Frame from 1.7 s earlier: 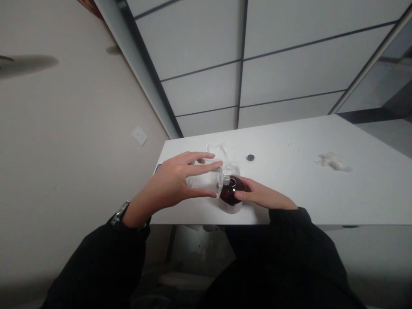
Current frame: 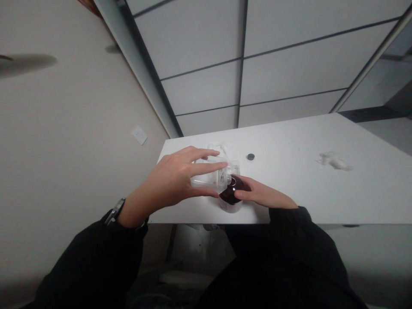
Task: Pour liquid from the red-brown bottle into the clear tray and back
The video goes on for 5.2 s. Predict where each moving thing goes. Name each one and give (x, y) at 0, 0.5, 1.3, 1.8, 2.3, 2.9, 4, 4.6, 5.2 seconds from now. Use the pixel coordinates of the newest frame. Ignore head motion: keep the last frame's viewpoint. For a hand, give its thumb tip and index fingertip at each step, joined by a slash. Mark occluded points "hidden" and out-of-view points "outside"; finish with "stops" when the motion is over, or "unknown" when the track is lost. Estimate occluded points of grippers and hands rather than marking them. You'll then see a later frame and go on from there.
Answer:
left hand: (218, 193)/(225, 167) (218, 192)/(221, 170) (220, 191)/(224, 170) (222, 190)/(227, 169) (222, 190)/(229, 169) (225, 189)/(231, 173) (209, 194)/(219, 170) (208, 193)/(199, 150) (214, 197)/(207, 138)

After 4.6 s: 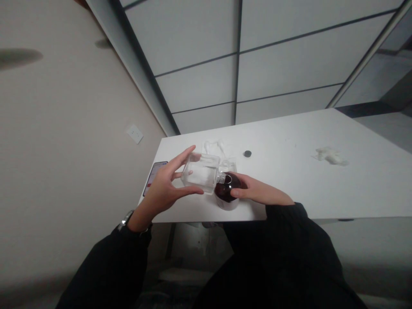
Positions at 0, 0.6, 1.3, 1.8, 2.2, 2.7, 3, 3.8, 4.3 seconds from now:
clear square glass bottle: (200, 173) (205, 170) (209, 170) (215, 168) (219, 167) (222, 167) (223, 166) (226, 166) (228, 165)
left hand: (203, 192)/(194, 148) (209, 196)/(201, 135) (213, 194)/(206, 135) (218, 189)/(216, 134) (223, 188)/(222, 131) (228, 188)/(229, 130) (227, 187)/(233, 131) (235, 185)/(237, 132) (243, 184)/(241, 132)

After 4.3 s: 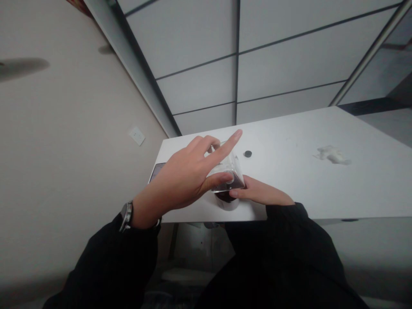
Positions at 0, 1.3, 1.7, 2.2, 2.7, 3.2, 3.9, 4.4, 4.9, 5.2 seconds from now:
clear square glass bottle: (225, 166) (229, 166) (231, 166) (232, 166) (233, 165) (234, 165) (217, 170) (189, 172) (203, 172) (203, 171)
left hand: (238, 185)/(238, 133) (252, 181)/(250, 135) (253, 180)/(251, 136) (253, 179)/(253, 136) (253, 177)/(254, 136) (256, 179)/(256, 137) (227, 186)/(226, 138) (191, 181)/(186, 158) (200, 179)/(195, 166) (202, 179)/(197, 167)

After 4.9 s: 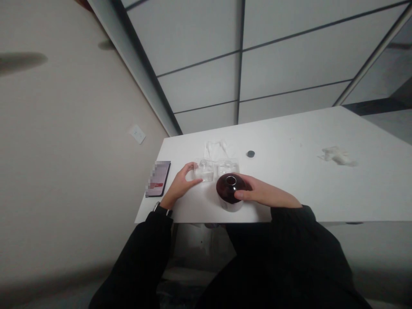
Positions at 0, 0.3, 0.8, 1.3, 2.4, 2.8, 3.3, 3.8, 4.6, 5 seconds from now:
clear square glass bottle: (228, 167) (228, 167) (228, 167) (228, 167) (228, 167) (229, 164) (254, 158) (256, 164) (254, 169) (253, 171)
right hand: (228, 196)/(217, 182) (228, 195)/(218, 181) (228, 192)/(218, 181) (225, 189)/(219, 183) (229, 178)/(238, 148) (228, 176)/(233, 156) (248, 163)/(263, 144) (255, 175)/(268, 147) (251, 182)/(262, 147) (249, 184)/(259, 149)

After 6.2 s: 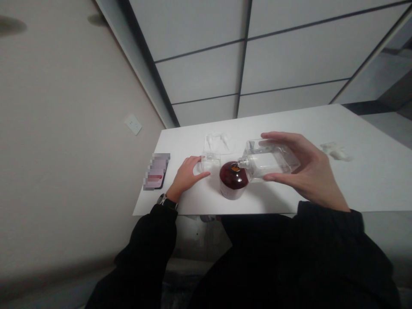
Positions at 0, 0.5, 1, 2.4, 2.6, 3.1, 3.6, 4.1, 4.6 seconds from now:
right hand: (260, 178)/(265, 137) (257, 176)/(264, 137) (258, 177)/(264, 139) (255, 177)/(261, 136) (255, 178)/(262, 135) (254, 179)/(260, 135) (252, 179)/(259, 135) stops

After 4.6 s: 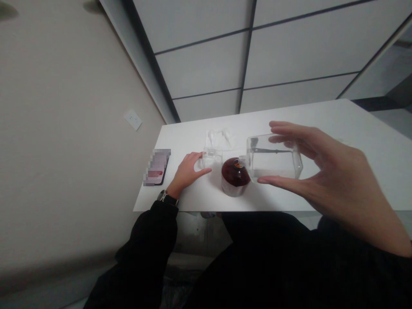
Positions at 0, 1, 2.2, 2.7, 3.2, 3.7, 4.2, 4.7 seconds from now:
clear square glass bottle: (272, 157) (270, 155) (271, 156) (268, 156) (265, 157) (261, 158) (256, 159) (258, 156)
right hand: (256, 175)/(266, 129) (258, 182)/(277, 132) (255, 180)/(273, 131) (255, 181)/(268, 136) (252, 175)/(264, 129) (246, 172)/(259, 137) (243, 173)/(256, 139) (242, 173)/(260, 138)

